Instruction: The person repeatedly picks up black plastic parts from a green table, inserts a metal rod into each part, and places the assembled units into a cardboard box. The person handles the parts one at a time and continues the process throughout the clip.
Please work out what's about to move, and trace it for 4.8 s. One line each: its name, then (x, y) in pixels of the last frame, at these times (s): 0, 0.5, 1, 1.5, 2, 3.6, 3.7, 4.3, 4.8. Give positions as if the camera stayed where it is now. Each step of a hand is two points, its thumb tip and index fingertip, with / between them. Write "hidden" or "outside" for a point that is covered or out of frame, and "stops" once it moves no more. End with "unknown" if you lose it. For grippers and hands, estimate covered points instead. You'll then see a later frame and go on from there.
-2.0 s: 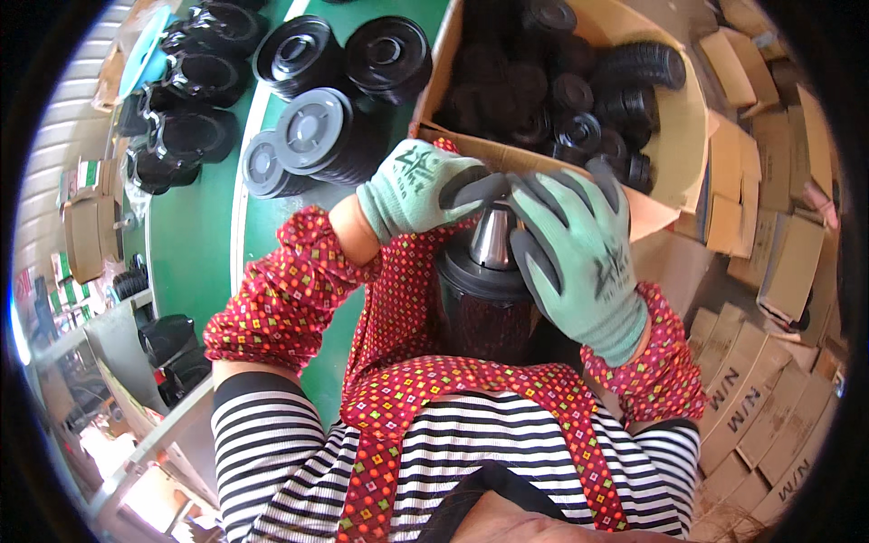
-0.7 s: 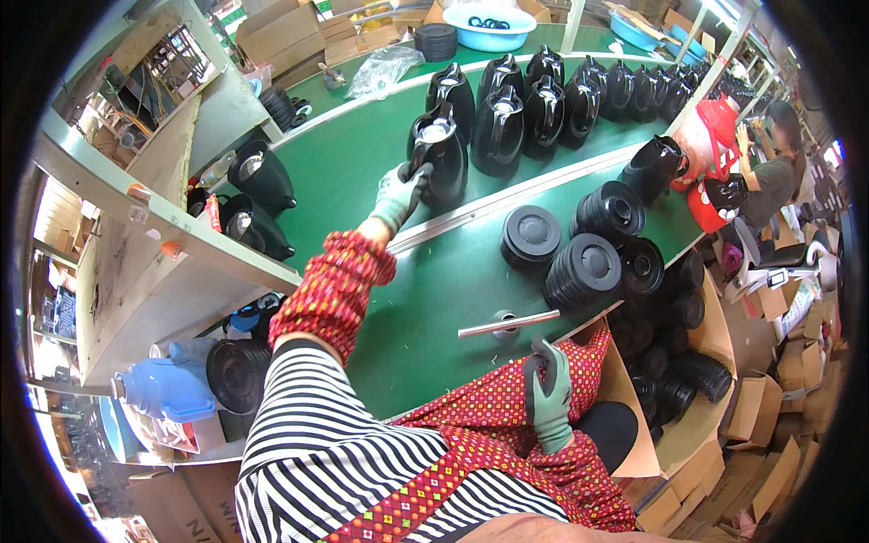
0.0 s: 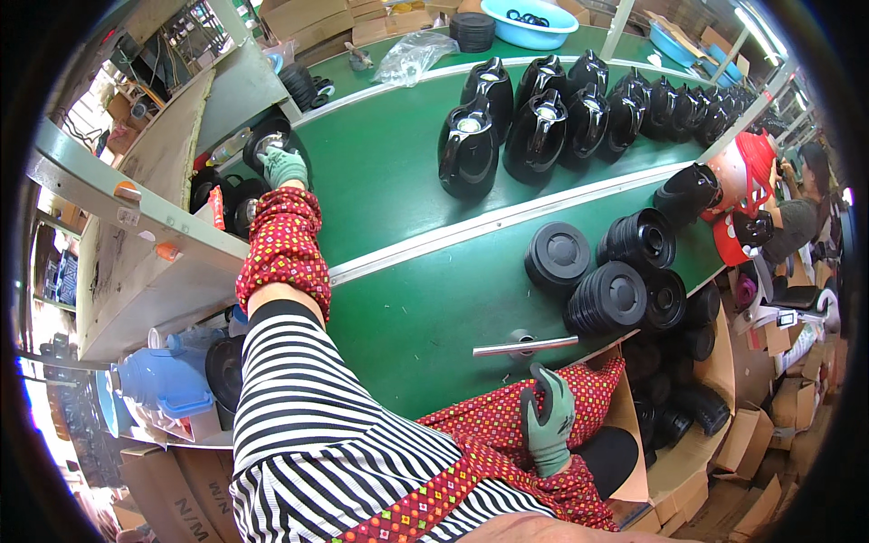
glossy black thermos jug: (276, 149) (450, 241) (564, 382) (507, 375) (501, 366) (589, 465) (593, 463) (608, 469) (586, 455)
round black plastic base cap: (621, 295) (621, 295) (621, 295) (621, 295) (621, 320) (637, 501) (643, 499) (633, 484) (599, 473)
left hand: (297, 149)/(268, 147) (417, 278)/(421, 258) (489, 336)/(497, 265) (499, 383)/(505, 328) (482, 381)/(491, 330) (547, 421)/(567, 413) (550, 411)/(569, 404) (564, 423)/(594, 385) (577, 425)/(606, 407)
right hand: (524, 395)/(537, 370) (529, 352)/(552, 304) (619, 409)/(592, 385) (595, 345)/(598, 310) (596, 338)/(636, 294) (591, 516)/(656, 464) (603, 510)/(667, 451) (653, 487)/(646, 430) (634, 452)/(609, 415)

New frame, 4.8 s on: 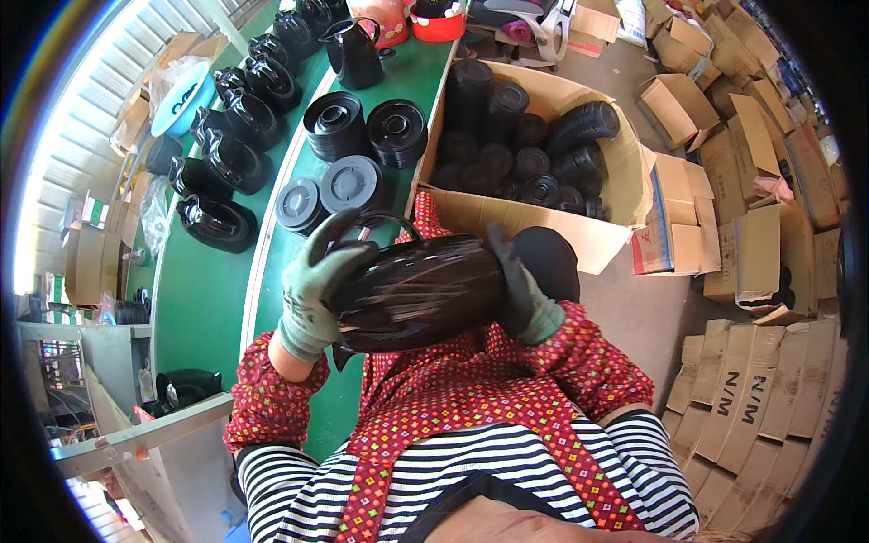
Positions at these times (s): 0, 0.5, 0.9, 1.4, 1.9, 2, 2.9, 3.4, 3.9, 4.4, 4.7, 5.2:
glossy black thermos jug: (414, 292) (400, 300) (406, 274) (416, 289) (432, 281) (433, 285) (482, 316) (480, 303) stops
metal T-handle wrench: (338, 275) (338, 275) (338, 275) (338, 275) (338, 275) (338, 275) (343, 272) (412, 206) (453, 199) (493, 194) (512, 177) (493, 204)
round black plastic base cap: (498, 278) (478, 286) (487, 258) hidden hidden hidden hidden (480, 258) stops
left hand: (375, 285)/(369, 250) (416, 307)/(417, 262) (361, 261)/(356, 230) (399, 337)/(407, 252) (423, 338)/(438, 282) (425, 342)/(433, 291) (341, 299)/(318, 253) (374, 276)/(377, 226) (541, 258)/(555, 229) (546, 306)/(558, 269) (470, 172)/(486, 226) (471, 240)/(467, 197)
right hand: (495, 231)/(451, 236) (473, 350)/(456, 251) (483, 250)/(487, 209) (472, 323)/(429, 268) (473, 324)/(440, 266) (503, 247)/(499, 187) (487, 253)/(491, 250) (482, 237)/(465, 200) (485, 215)/(471, 204) (473, 234)/(466, 228) (491, 248)/(482, 227) (467, 252)/(472, 225)

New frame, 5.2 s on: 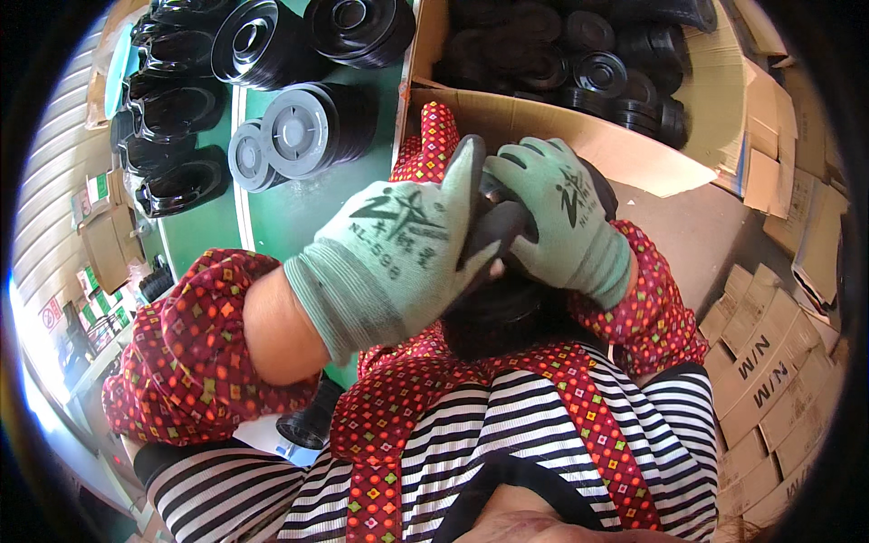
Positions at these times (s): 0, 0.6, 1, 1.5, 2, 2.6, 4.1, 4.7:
glossy black thermos jug: (496, 315) (496, 315) (496, 315) (496, 315) (496, 315) (502, 306) (369, 368) (369, 308)
metal T-handle wrench: (496, 258) (495, 222) (502, 224) (497, 237) (503, 227) (336, 233) hidden (324, 290)
round black plastic base cap: (492, 296) (492, 296) (492, 296) (492, 296) (492, 296) (497, 280) (314, 339) (399, 282)
left hand: (474, 239)/(469, 148) (456, 212)/(495, 159) (487, 202)/(480, 180) (479, 220)/(479, 194) (484, 208)/(500, 177) (322, 261)/(319, 263) (279, 379)/(298, 219) (381, 327)/(354, 273)
right hand: (474, 236)/(483, 185) (499, 232)/(538, 192) (501, 227)/(520, 174) (489, 249)/(521, 198) (487, 235)/(537, 203) (532, 285)/(528, 225) (450, 357)/(412, 327) (439, 384)/(409, 220)

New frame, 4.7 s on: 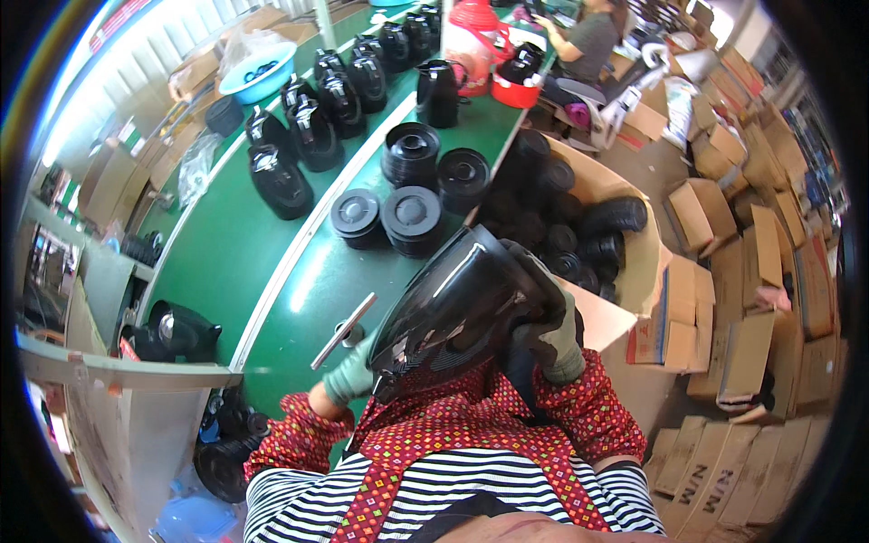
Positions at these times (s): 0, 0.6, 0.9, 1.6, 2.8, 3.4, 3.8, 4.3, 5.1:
glossy black thermos jug: (448, 310) (245, 225) (242, 177) (250, 167) stops
glossy black thermos jug: (183, 331) (183, 331) (183, 331) (175, 324) (461, 318) (369, 336) (387, 327) (439, 337) (460, 325)
round black plastic base cap: (411, 212) (411, 212) (411, 212) (411, 212) (411, 212) (414, 214) (420, 246) (510, 315) (545, 320)
left hand: (410, 359)/(410, 311) (236, 248)/(242, 247) (237, 175)/(241, 181) (219, 289)/(173, 292) (390, 326)/(374, 261) (356, 334)/(362, 312) (361, 324)/(382, 301) (420, 335)/(432, 313) (439, 329)/(429, 272)
right hand: (513, 332)/(513, 253) (417, 313)/(413, 291) (423, 329)/(416, 307) (427, 321)/(418, 307) (509, 310)/(482, 293) (401, 247)/(405, 198) (427, 279)/(430, 213) (502, 370)/(505, 281) (514, 363)/(537, 274)

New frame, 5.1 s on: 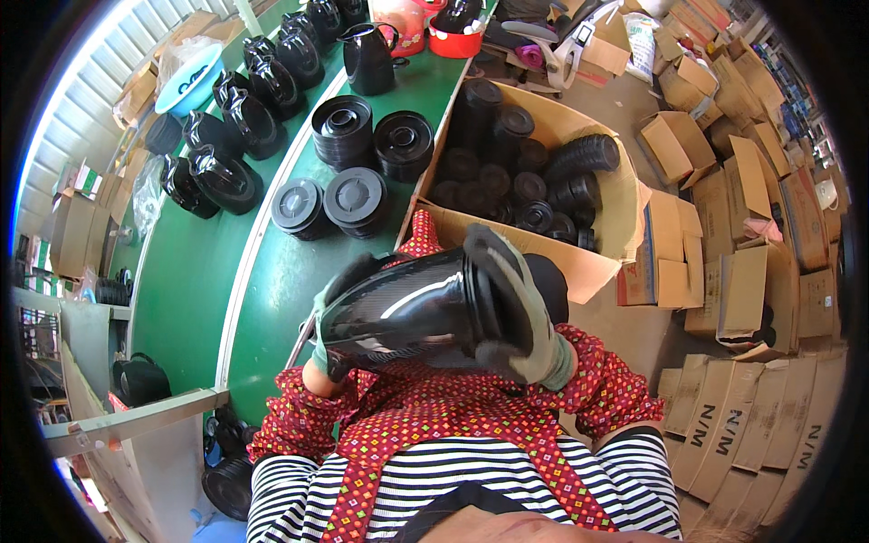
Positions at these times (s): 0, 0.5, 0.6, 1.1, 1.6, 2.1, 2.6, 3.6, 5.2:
glossy black thermos jug: (407, 312) (420, 301) (418, 303) (407, 304) (397, 297) (408, 304) (415, 317) (420, 290) (434, 294)
round black plastic base cap: (489, 301) (517, 287) (516, 288) (501, 297) (502, 299) (521, 307) (523, 326) (520, 292) hidden
left hand: (390, 317)/(369, 257) (379, 295)/(345, 239) (373, 295)/(343, 248) (388, 319)/(377, 276) (354, 294)/(356, 257) (365, 308)/(354, 253) (369, 322)/(356, 268) (386, 310)/(380, 257) (395, 344)/(408, 262)
right hand: (469, 350)/(478, 243) (503, 261)/(475, 230) (505, 252)/(476, 226) (501, 325)/(485, 233) (519, 330)/(502, 229) (548, 313)/(514, 230) (540, 336)/(510, 245) (520, 313)/(506, 240) (464, 338)/(446, 273)

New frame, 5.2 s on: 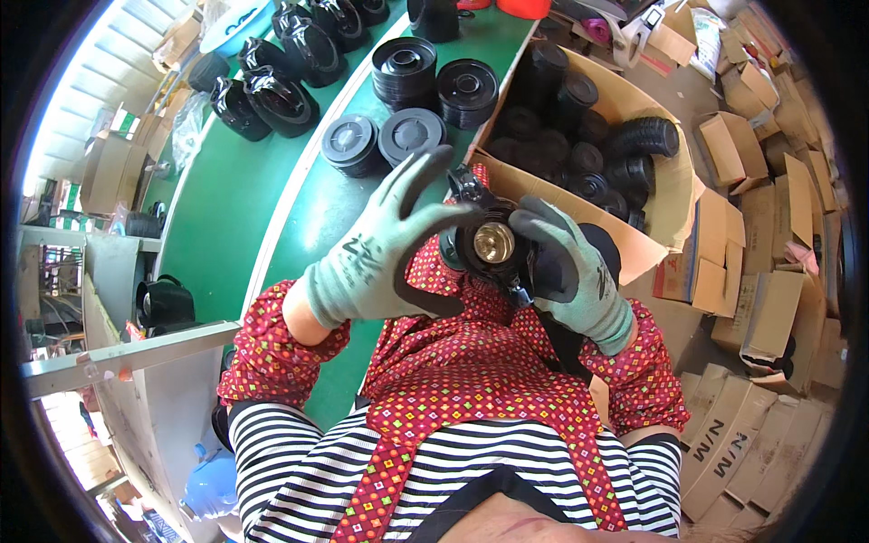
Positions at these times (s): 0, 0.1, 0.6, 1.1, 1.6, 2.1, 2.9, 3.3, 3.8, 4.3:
glossy black thermos jug: (492, 244) (493, 246) (467, 221) (537, 289) (531, 275) (531, 267) stops
metal T-handle wrench: hidden (350, 251) (350, 251) (352, 263) (442, 199) (561, 223) (539, 212) (526, 242) (518, 242) (532, 218)
left hand: (446, 290)/(476, 202) (469, 308)/(493, 241) (487, 275)/(469, 224) (360, 296)/(337, 237) (425, 231)/(426, 178) (575, 202)/(599, 173) (634, 269)/(634, 210) (522, 215)/(531, 148) (497, 220)/(498, 208) (495, 203)/(501, 184)
right hand: (517, 295)/(513, 222) (521, 295)/(507, 240) (547, 273)/(554, 223) (554, 248)/(557, 228) (555, 249)/(545, 221) (538, 204)/(532, 180) (537, 216)/(534, 189) (510, 209)/(511, 205) (534, 242)/(547, 195) (556, 230)/(565, 174)

